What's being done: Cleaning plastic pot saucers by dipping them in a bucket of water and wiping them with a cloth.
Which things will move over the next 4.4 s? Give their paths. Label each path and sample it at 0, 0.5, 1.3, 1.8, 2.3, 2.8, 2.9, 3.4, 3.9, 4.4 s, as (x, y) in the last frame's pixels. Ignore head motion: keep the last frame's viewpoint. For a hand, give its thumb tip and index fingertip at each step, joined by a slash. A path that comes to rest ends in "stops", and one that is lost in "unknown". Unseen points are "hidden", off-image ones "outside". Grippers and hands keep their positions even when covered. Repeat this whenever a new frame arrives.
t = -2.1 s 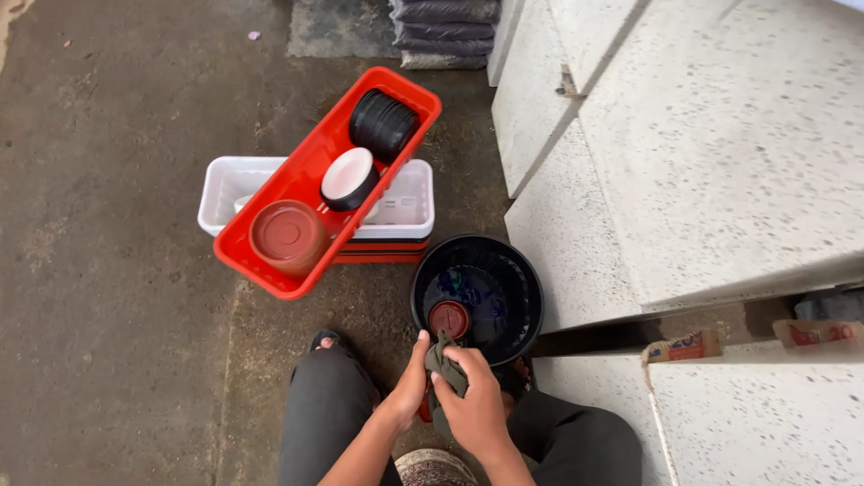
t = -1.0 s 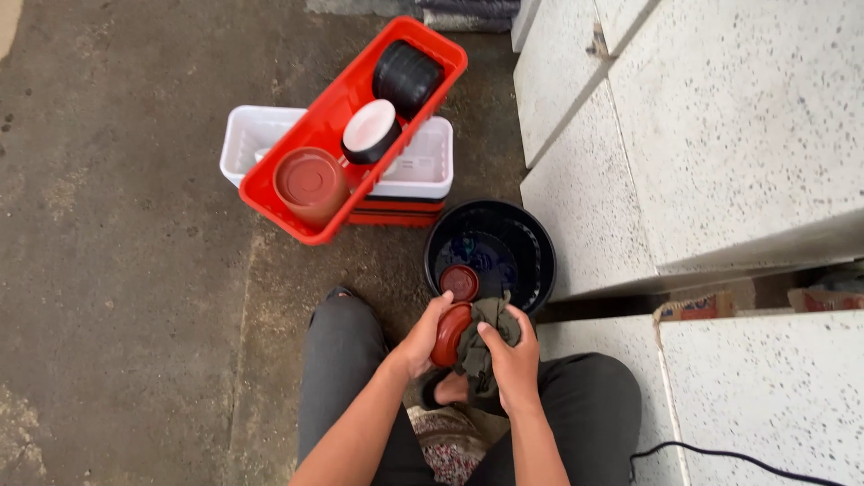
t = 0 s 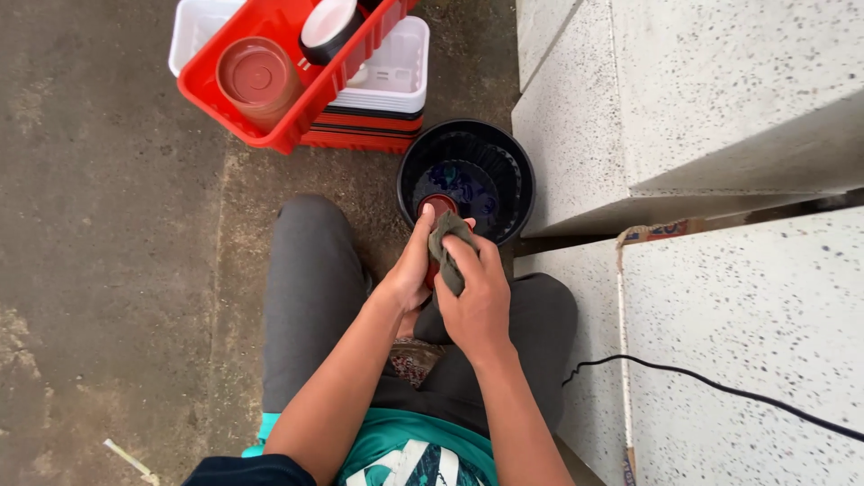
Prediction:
olive green cloth: (450, 246) (476, 254) (430, 257) (446, 275) (438, 237) (451, 268) (444, 284) (450, 286) (456, 244) (535, 170)
red-brown plastic saucer: (432, 270) (434, 253) (419, 235) (408, 247) (414, 274) (370, 234) (334, 184) (259, 63) (262, 65) (248, 71)
left hand: (437, 204)/(475, 220) (431, 215)/(453, 209) (399, 213)/(426, 222) (393, 214)/(415, 208) (422, 212)/(448, 235) (365, 198)/(387, 192) (338, 154)/(346, 173) (292, 69)/(262, 37) (291, 73)/(266, 45) (445, 215)/(440, 210)
right hand: (449, 261)/(444, 234) (475, 251)/(489, 226) (416, 278)/(408, 251) (449, 274)/(457, 254) (438, 247)/(441, 220) (450, 251)/(472, 236) (449, 261)/(471, 250) (457, 268)/(482, 255) (460, 233)/(479, 217) (534, 155)/(556, 143)

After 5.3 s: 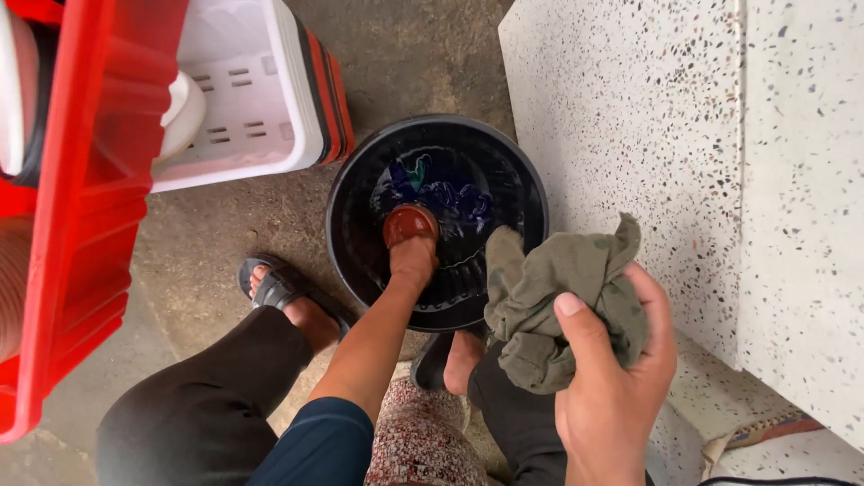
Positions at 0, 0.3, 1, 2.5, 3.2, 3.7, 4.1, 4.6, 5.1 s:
olive green cloth: (564, 304) (555, 307) (566, 318) (508, 399) (500, 408) (483, 405) (431, 426) (384, 456) (388, 447)
red-brown plastic saucer: (410, 225) (414, 225) (394, 235) (402, 279) (400, 284) (373, 310) (381, 396) (356, 381) (367, 384)
left hand: (432, 260)/(429, 255) (425, 260)/(417, 249) (417, 250)/(404, 257) (395, 286)/(392, 293) (390, 297)/(390, 302) (375, 314)/(375, 324) (367, 399)/(371, 412) (341, 389)/(378, 354) (346, 389)/(395, 368)
right hand: (568, 298)/(616, 264) (569, 299)/(616, 263) (574, 305)/(605, 259) (523, 393)/(563, 337) (509, 406)/(550, 343) (500, 405)/(533, 347) (421, 429)/(458, 355) (350, 468)/(397, 378) (363, 459)/(403, 373)

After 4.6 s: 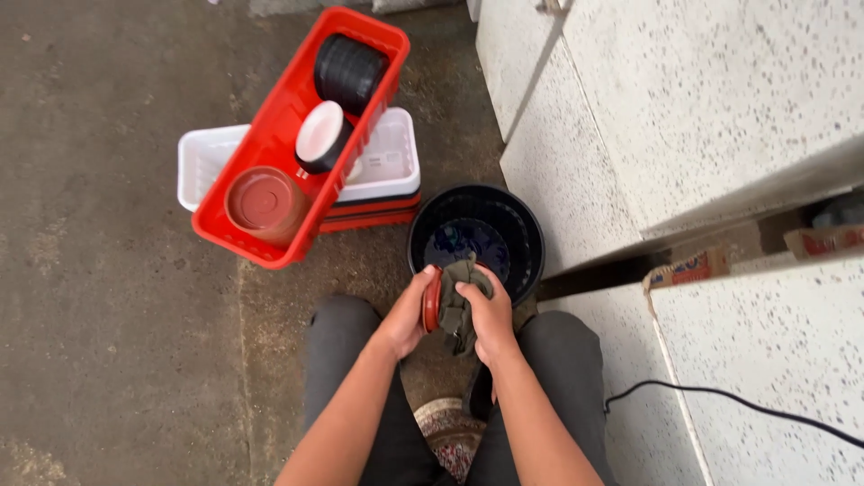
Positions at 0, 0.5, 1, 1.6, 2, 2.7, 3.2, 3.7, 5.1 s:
red-brown plastic saucer: (432, 300) (437, 309) (439, 315) (442, 312) (447, 312) (450, 311) (452, 310) stops
left hand: (436, 264)/(447, 279) (436, 270)/(457, 290) (436, 277)/(465, 298) (439, 273)/(468, 293) (445, 274)/(476, 296) (448, 273)/(475, 296) (450, 274)/(477, 288) (453, 273)/(475, 279) (464, 264)/(471, 283)
right hand: (448, 278)/(466, 259) (452, 283)/(468, 262) (462, 285)/(469, 271) (457, 286)/(472, 266) (465, 287)/(475, 270) (468, 288)/(480, 267) stops

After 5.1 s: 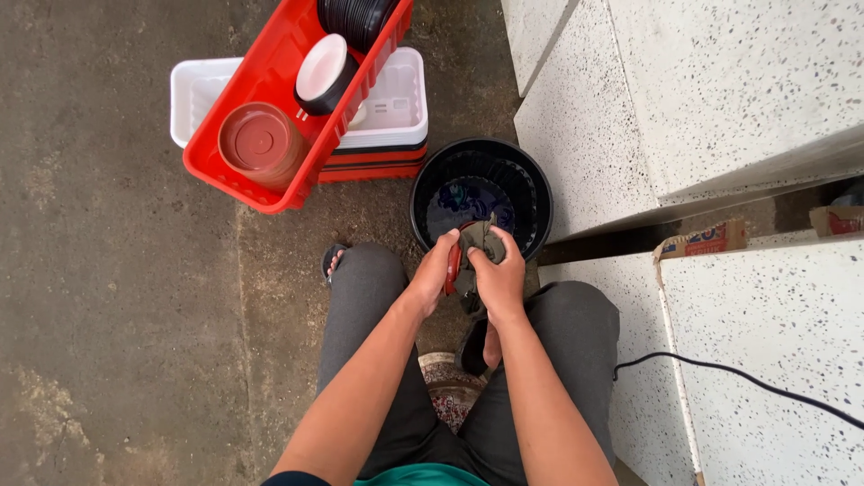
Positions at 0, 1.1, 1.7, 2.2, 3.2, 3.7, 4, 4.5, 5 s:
olive green cloth: (478, 254) (485, 247) (478, 242) (441, 295) (464, 302) (484, 251) (463, 280) (472, 270) (476, 283)
red-brown plastic saucer: (454, 263) (454, 267) (443, 272) (433, 251) (431, 253) (447, 275) (432, 262) stops
left hand: (467, 222)/(473, 243) (454, 222)/(470, 248) (456, 233)/(461, 256) (423, 220)/(441, 221) (405, 230)/(441, 208) (442, 238)/(468, 231) (418, 231)/(446, 219) (430, 236)/(456, 227) (420, 227)/(458, 233)
right hand: (468, 249)/(490, 226) (489, 247)/(491, 223) (479, 254)/(476, 230) (435, 300)/(426, 288) (465, 286)/(487, 269) (470, 257)/(484, 239) (452, 291)/(462, 273) (468, 278)/(473, 261) (470, 290)/(475, 274)

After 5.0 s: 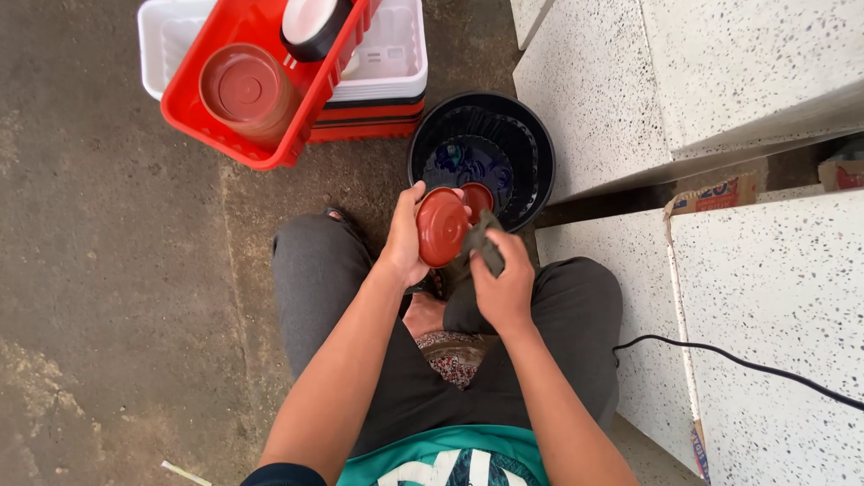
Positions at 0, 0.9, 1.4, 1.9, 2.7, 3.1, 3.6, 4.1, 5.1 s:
olive green cloth: (482, 243) (478, 201) (455, 213) (493, 213) (495, 219) (454, 267) (446, 235) (453, 221) (473, 235)
red-brown plastic saucer: (441, 227) (448, 235) (438, 249) (457, 244) (447, 227) (423, 204) (450, 212) (434, 237) (430, 211)
left hand: (423, 186)/(462, 192) (440, 183)/(468, 201) (443, 175)/(469, 196) (465, 242)/(477, 222) (446, 229)/(462, 180) (406, 199)/(421, 157) (410, 178)/(467, 183) (420, 177)/(464, 186) (413, 191)/(432, 164)
right hand: (475, 250)/(481, 235) (470, 204)/(475, 186) (448, 223)/(446, 205) (487, 210)/(486, 195) (490, 212)/(495, 194) (451, 253)/(466, 236) (436, 242)/(437, 226) (445, 222)/(447, 208) (474, 225)/(491, 209)

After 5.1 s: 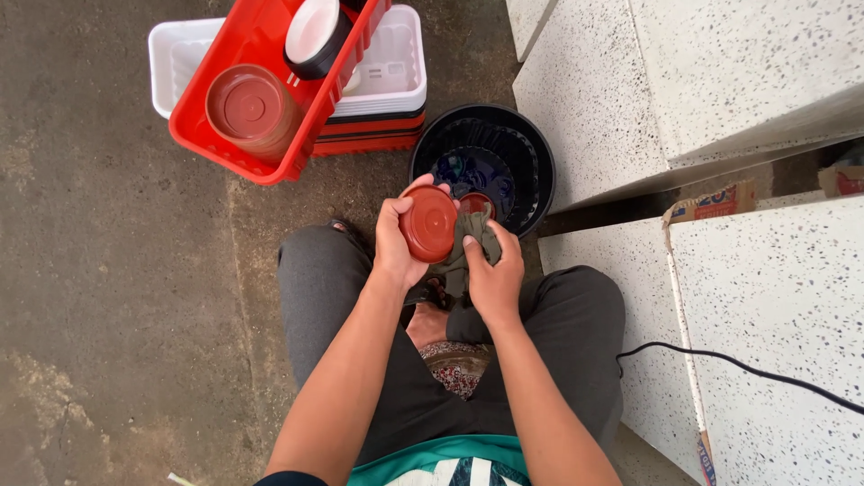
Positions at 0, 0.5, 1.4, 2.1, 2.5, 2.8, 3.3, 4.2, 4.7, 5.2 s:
olive green cloth: (471, 246) (481, 239) (446, 252) (438, 271) (477, 253) (497, 223) (487, 234) (457, 253) (448, 242) (448, 274)
red-brown plastic saucer: (428, 223) (441, 235) (430, 252) (427, 228) (437, 226) (453, 225) (445, 234) (447, 236) (442, 253) (447, 223)
left hand: (412, 203)/(429, 176) (414, 196)/(451, 187) (398, 197)/(460, 204) (391, 189)/(436, 195) (414, 209)/(429, 212) (438, 187)/(446, 208) (433, 207)/(462, 211) (438, 200)/(467, 202) (443, 207)/(465, 222) (433, 200)/(460, 199)
right hand: (472, 236)/(488, 219) (479, 230)/(496, 215) (438, 262)/(442, 245) (434, 276)/(434, 264) (481, 240)/(511, 231) (505, 213)/(527, 198) (485, 221)/(509, 203) (461, 276)/(453, 257) (448, 246)/(438, 235) (438, 255)/(430, 242)

